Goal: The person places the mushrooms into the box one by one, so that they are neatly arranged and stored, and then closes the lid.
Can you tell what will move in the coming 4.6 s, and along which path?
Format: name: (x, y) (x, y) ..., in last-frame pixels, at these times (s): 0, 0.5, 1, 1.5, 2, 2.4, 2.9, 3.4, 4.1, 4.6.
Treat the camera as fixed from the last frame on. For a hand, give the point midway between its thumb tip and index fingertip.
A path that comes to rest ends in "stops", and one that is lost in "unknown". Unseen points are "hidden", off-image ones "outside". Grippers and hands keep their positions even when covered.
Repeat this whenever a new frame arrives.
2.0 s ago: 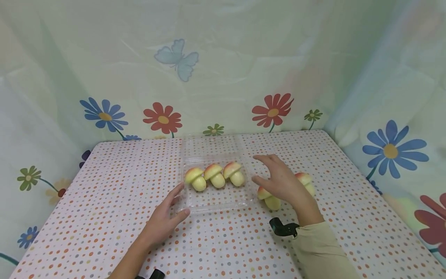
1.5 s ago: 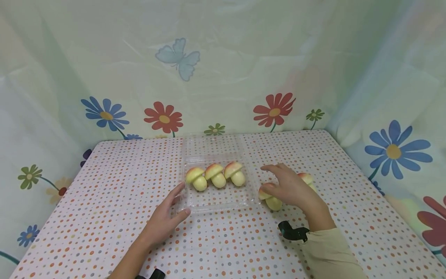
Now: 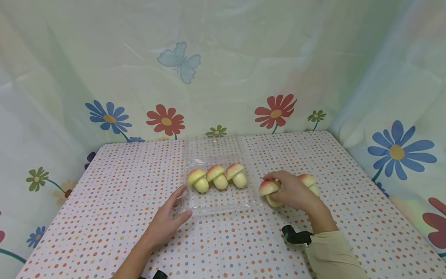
yellow toy mushroom with red cap: (271, 193) (270, 184) (266, 174) (256, 172) (243, 173) (233, 177) (222, 186) (214, 191) (213, 195) (212, 196)
right hand: (278, 189) (276, 179) (274, 171) (264, 169) (251, 171) (240, 175) (229, 183) (223, 189) (220, 194) (220, 195)

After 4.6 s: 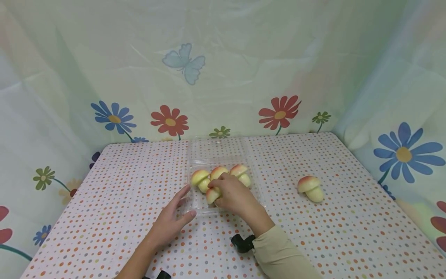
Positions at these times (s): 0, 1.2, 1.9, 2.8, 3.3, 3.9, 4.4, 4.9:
right hand: (224, 196) (229, 187) (243, 179) (276, 164) (291, 163) (307, 170) (316, 181) (317, 179)

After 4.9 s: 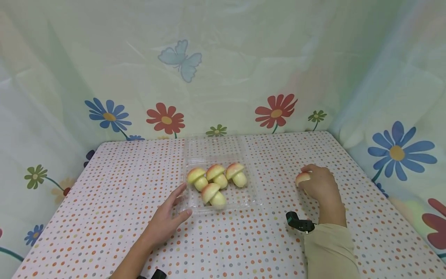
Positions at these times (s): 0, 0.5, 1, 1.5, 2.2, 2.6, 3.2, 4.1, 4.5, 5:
yellow toy mushroom with red cap: (304, 182) (303, 180) (301, 173) (296, 166) (290, 162) (280, 162) (266, 164) (247, 171) (237, 176) (233, 184)
right hand: (313, 177) (311, 173) (309, 165) (304, 159) (298, 155) (288, 156) (273, 158) (254, 166) (243, 174) (238, 181)

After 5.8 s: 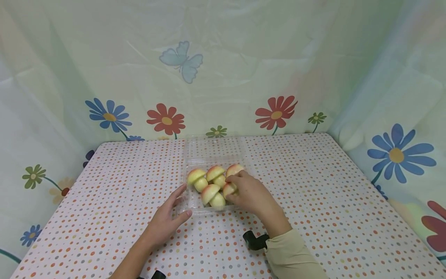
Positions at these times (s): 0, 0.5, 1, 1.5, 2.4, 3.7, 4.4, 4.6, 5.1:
clear plastic box's hinged lid: (214, 148) (214, 148) (214, 148) (214, 148) (214, 148) (214, 148) (215, 147) (215, 145) (214, 133)
right hand: (237, 190) (238, 192) (239, 192) (242, 191) (253, 165) (256, 157) (255, 155) stops

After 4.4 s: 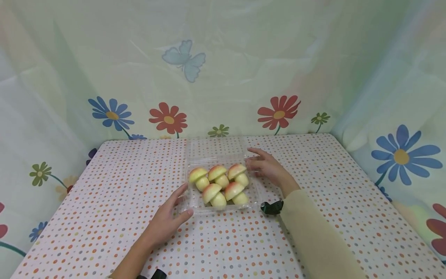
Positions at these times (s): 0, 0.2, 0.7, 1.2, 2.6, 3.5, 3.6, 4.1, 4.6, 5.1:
clear plastic box's hinged lid: (217, 146) (217, 144) (216, 132) (217, 136) (220, 180) (220, 184) stops
right hand: (257, 155) (258, 154) (258, 153) (257, 155) (261, 161) (266, 177) (267, 179) (268, 185) stops

